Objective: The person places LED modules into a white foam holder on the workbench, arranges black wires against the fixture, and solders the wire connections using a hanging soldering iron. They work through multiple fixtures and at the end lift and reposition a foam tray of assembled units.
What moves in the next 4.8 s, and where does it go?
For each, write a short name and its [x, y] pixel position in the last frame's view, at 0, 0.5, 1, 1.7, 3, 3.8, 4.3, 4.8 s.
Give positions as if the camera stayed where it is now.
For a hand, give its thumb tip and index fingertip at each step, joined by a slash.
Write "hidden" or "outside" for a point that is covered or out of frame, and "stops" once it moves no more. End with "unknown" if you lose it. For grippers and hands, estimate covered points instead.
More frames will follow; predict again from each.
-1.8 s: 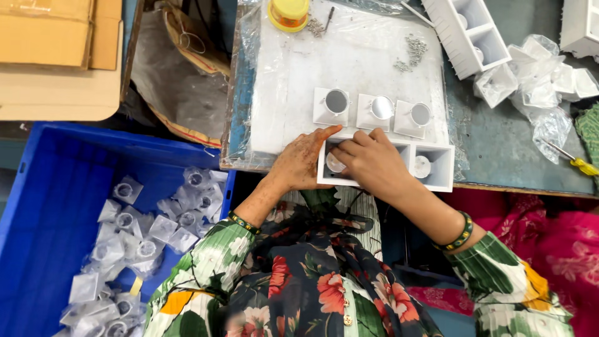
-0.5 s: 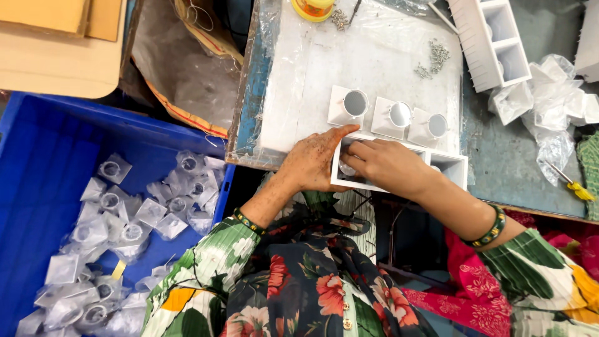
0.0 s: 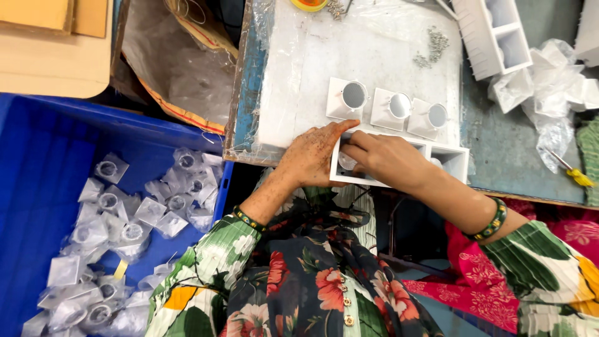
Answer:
white three-compartment light housing with black wires: [400, 162] [409, 181] [412, 180] [422, 166] [442, 218] outside [467, 126] [443, 128]
left hand: [351, 183]/[357, 120] [364, 208]/[373, 153] [368, 206]/[380, 151] [380, 187]/[392, 129] [446, 277]/[419, 215] [444, 244]/[426, 193] [369, 167]/[359, 151] [368, 167]/[358, 149]
right hand: [357, 174]/[348, 150] [375, 201]/[362, 180] [385, 201]/[367, 178] [394, 177]/[382, 159] [596, 288]/[552, 248] outside [499, 177]/[529, 114] [468, 172]/[483, 113]

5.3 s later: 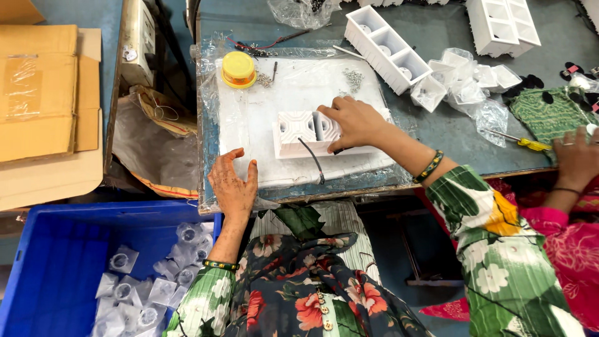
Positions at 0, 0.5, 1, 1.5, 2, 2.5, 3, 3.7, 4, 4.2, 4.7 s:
white three-compartment light housing with black wires: [328, 132] [328, 134] [328, 134] [340, 121] [338, 124] [336, 126] [334, 126] [336, 130] [336, 130] [338, 128] [344, 127]
left hand: [253, 163]/[240, 153] [253, 165]/[241, 153] [304, 120]/[300, 109] [307, 90]/[314, 88] [303, 98]/[313, 92] [298, 108]/[310, 99] [299, 109]/[308, 100] [349, 79]/[342, 81] [355, 69]/[347, 69] [359, 68]/[351, 69] [365, 89]/[349, 88]
right hand: [331, 153]/[319, 109] [333, 134]/[329, 97] [385, 111]/[379, 102] [391, 88]/[385, 86] [390, 97]/[384, 94] [388, 102]/[382, 98] [388, 101]/[383, 97] [388, 90]/[380, 87] [393, 78]/[385, 75] [397, 77]/[389, 74] [397, 91]/[388, 86]

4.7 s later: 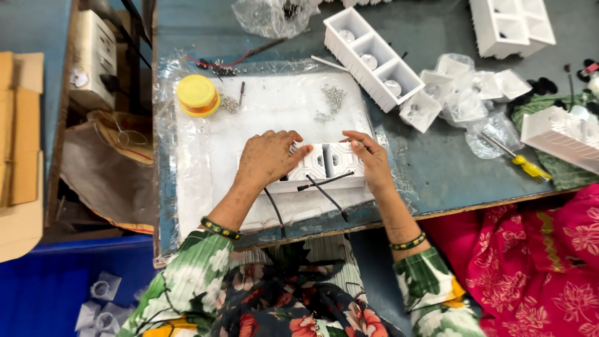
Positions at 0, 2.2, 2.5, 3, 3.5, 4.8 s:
white three-compartment light housing with black wires: [309, 166] [325, 154] stops
green hanging electric screwdriver: hidden hidden [419, 140] [470, 46] outside outside
left hand: [310, 150]/[296, 142] [300, 173]/[287, 158] [299, 162]/[288, 155] [337, 143]/[322, 133] [381, 103]/[360, 81] [400, 82]/[386, 58]

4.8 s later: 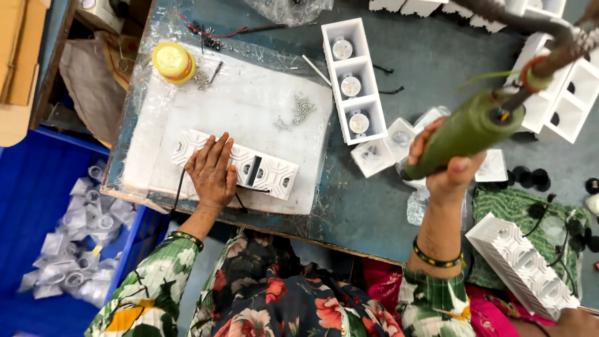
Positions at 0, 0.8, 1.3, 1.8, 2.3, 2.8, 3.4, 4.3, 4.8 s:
green hanging electric screwdriver: [461, 136] [366, 135] [267, 101] [225, 95] [215, 80] [190, 75] [172, 91] [209, 101] [226, 108]
left hand: [233, 166]/[229, 140] [232, 176]/[225, 149] [204, 167]/[205, 143] [240, 105]/[242, 99] [239, 106]/[239, 102] [209, 135]/[218, 129] [203, 146]/[206, 117] [212, 118]/[216, 107] [239, 106]/[243, 104]
right hand: [463, 166]/[434, 128] [359, 164]/[354, 115] [241, 121]/[261, 88] [194, 111]/[229, 85] [183, 98]/[216, 73] [161, 102]/[191, 70] [145, 124]/[176, 80] [186, 127]/[213, 90] [200, 134]/[226, 97]

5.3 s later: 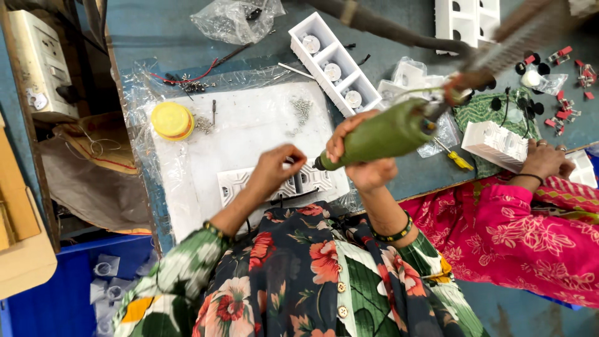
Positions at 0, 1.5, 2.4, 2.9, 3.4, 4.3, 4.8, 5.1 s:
green hanging electric screwdriver: [376, 137] [383, 150] [380, 150] [386, 164] [378, 164] [370, 162] [368, 159] [360, 162]
left hand: [302, 161]/[300, 156] [305, 177]/[303, 156] [306, 181]/[302, 155] [310, 197]/[310, 155] [308, 195]/[311, 155] stops
right hand: [393, 162]/[353, 127] [401, 178]/[355, 141] [396, 177]/[352, 141] [399, 188]/[364, 152] [386, 185]/[354, 153] [378, 184]/[350, 153] [376, 182]/[344, 154] [370, 183]/[341, 152]

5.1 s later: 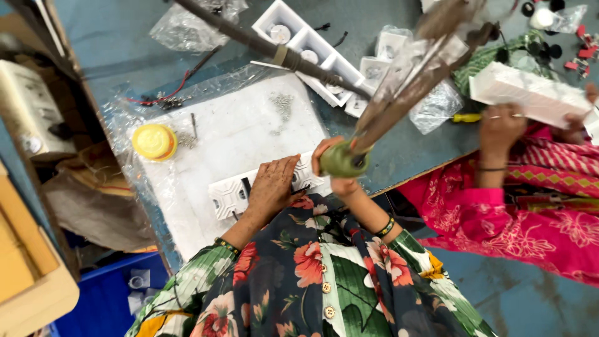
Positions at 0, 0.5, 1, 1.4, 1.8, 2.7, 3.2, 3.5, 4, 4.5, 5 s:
white three-compartment light housing with black wires: [267, 185] [271, 196] [271, 196] [271, 196] [271, 196] [271, 196] [271, 199] [273, 195] stops
green hanging electric screwdriver: [341, 160] [360, 162] [355, 162] [359, 164] [361, 170] [356, 175] [353, 175] [343, 173] [336, 171] stops
left hand: [305, 194]/[297, 154] [275, 141]/[275, 133] [283, 155]/[282, 151] [292, 184]/[296, 177] [294, 185]/[299, 177] [299, 187]/[302, 176] [297, 207]/[285, 172] stops
right hand: [351, 182]/[321, 152] [373, 193]/[333, 154] [369, 190]/[327, 156] [380, 193]/[326, 157] [382, 197]/[329, 161] [376, 202]/[328, 165] [371, 203]/[327, 166] [358, 197]/[321, 164] [347, 193]/[317, 163] stops

